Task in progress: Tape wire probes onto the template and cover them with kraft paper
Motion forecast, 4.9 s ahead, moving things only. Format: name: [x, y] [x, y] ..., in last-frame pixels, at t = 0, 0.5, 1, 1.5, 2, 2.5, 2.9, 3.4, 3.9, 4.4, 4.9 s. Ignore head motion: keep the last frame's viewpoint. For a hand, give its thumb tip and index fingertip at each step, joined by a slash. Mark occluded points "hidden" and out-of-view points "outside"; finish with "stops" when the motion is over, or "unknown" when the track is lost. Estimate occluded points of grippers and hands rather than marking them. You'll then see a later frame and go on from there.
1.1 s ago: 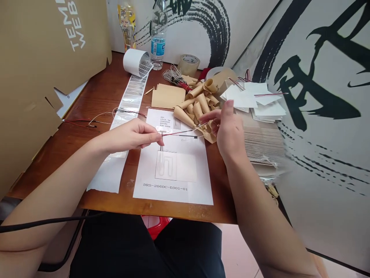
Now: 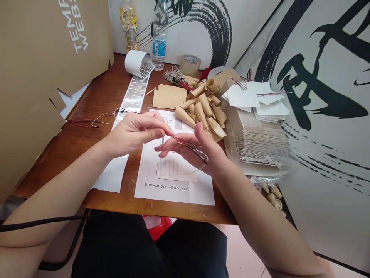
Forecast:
red and black wire probe harness: [184, 143] [174, 140] [171, 152] [169, 143] [167, 140] [166, 140] [164, 139] [165, 142] [165, 144] [159, 130] [158, 125]
left hand: [174, 133]/[172, 136] [171, 137]/[167, 130] [171, 135]/[163, 134] [173, 129]/[164, 131] [172, 131]/[165, 131] [168, 128]/[165, 129] [166, 122]/[160, 126] [169, 130]/[161, 134] [169, 131]/[160, 135] [157, 112]/[152, 119] [155, 107]/[151, 114]
right hand: [194, 120]/[165, 151] [169, 144]/[166, 154] [170, 148]/[167, 166] [164, 151]/[170, 156] [163, 145]/[169, 149] [161, 147]/[170, 154] [169, 136]/[171, 151] [174, 138]/[172, 140] [173, 136]/[176, 121] [165, 148]/[174, 145] [169, 140]/[174, 142]

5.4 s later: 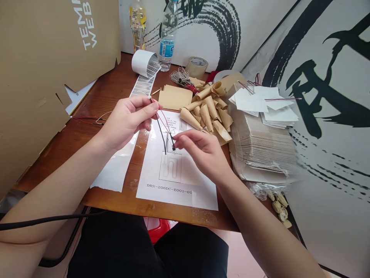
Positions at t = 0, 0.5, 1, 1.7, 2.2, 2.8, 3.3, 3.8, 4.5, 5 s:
red and black wire probe harness: [164, 125] [167, 130] [167, 133] [172, 137] [169, 148] [169, 153] [167, 143] [176, 151] [173, 151] [170, 148]
left hand: [164, 106]/[160, 112] [170, 119]/[166, 121] [167, 117]/[165, 120] [171, 134]/[174, 131] [175, 138]/[174, 140] [178, 143]/[176, 145] [174, 129]/[173, 128] [183, 138]/[183, 139] [185, 143]/[183, 148] [182, 134]/[178, 139]
right hand: [176, 138]/[173, 143] [173, 141]/[177, 148] [182, 130]/[177, 131] [175, 140]/[176, 152] [166, 158]/[174, 162] [167, 149]/[171, 158] [175, 140]/[175, 148] [179, 145]/[185, 155] [189, 145]/[190, 156] [187, 145]/[181, 152]

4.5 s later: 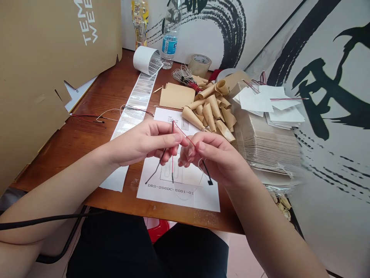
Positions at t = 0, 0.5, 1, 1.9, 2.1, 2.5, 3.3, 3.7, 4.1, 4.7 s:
red and black wire probe harness: [176, 151] [173, 148] [177, 151] [174, 147] [174, 147] [174, 150] [170, 152] [170, 152] [168, 155] [176, 149]
left hand: [189, 142]/[187, 148] [185, 133]/[181, 139] [187, 140]/[184, 147] [184, 133]/[179, 138] [183, 136]/[179, 135] [187, 131]/[175, 137] [178, 120]/[165, 127] [178, 122]/[165, 128] [176, 119]/[165, 126] [180, 121]/[168, 127]
right hand: [194, 145]/[193, 156] [190, 145]/[184, 152] [185, 158]/[181, 160] [183, 166]/[183, 157] [183, 167]/[181, 152] [186, 171]/[175, 149] [181, 183]/[177, 169] [170, 178]/[170, 167] [175, 185]/[176, 184] [184, 162]/[189, 163]

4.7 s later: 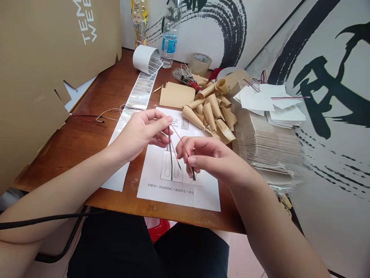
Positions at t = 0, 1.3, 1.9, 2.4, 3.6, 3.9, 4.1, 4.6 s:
red and black wire probe harness: [176, 148] [173, 131] [194, 126] [192, 125] [173, 140] [170, 144] stops
left hand: [180, 120]/[168, 126] [161, 106]/[157, 111] [183, 107]/[182, 109] [183, 112]/[181, 113] [172, 128]/[172, 130] [170, 128]/[171, 130] [166, 126]/[169, 129] [163, 128]/[170, 131]
right hand: [184, 162]/[190, 162] [176, 152]/[181, 125] [209, 124]/[202, 127] [200, 131]/[195, 130] [179, 136]/[176, 139] stops

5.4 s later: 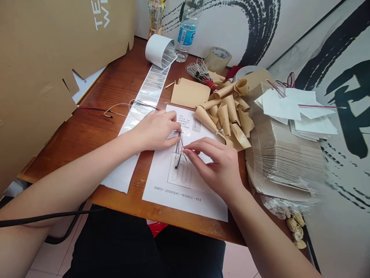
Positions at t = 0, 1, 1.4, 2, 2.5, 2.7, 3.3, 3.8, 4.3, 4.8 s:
left hand: [178, 137]/[178, 133] [189, 141]/[178, 135] [191, 139]/[178, 135] [191, 138]/[178, 136] [190, 138]/[178, 137] [190, 138]/[178, 137] [191, 139]/[178, 136] [191, 138]/[178, 136] [191, 138]/[178, 136] [188, 141]/[178, 135]
right hand: [188, 148]/[184, 154] [176, 167]/[182, 175] [176, 166]/[184, 176] [181, 165]/[184, 173] [183, 170]/[181, 167] [184, 169]/[181, 168] [185, 169]/[180, 167] [185, 166]/[189, 172] [188, 169]/[187, 172] [191, 165]/[189, 163]

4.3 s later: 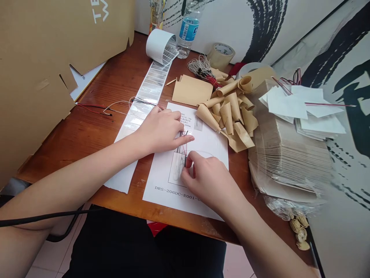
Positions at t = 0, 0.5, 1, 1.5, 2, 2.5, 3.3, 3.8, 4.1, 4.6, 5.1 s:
left hand: [193, 137]/[179, 135] [190, 140]/[179, 134] [182, 139]/[181, 132] [179, 130]/[180, 131] [181, 127]/[180, 128] [180, 127]/[179, 132] [177, 131]/[181, 130] [176, 129]/[181, 130] [181, 135]/[181, 130] [181, 144]/[181, 130] [180, 147]/[181, 130]
right hand: [189, 169]/[188, 172] [192, 165]/[190, 163] [186, 147]/[178, 148] [182, 154]/[174, 152] [182, 157]/[171, 156] [180, 158]/[171, 156] [184, 158]/[175, 158] [183, 158]/[177, 163] [182, 159]/[176, 165] stops

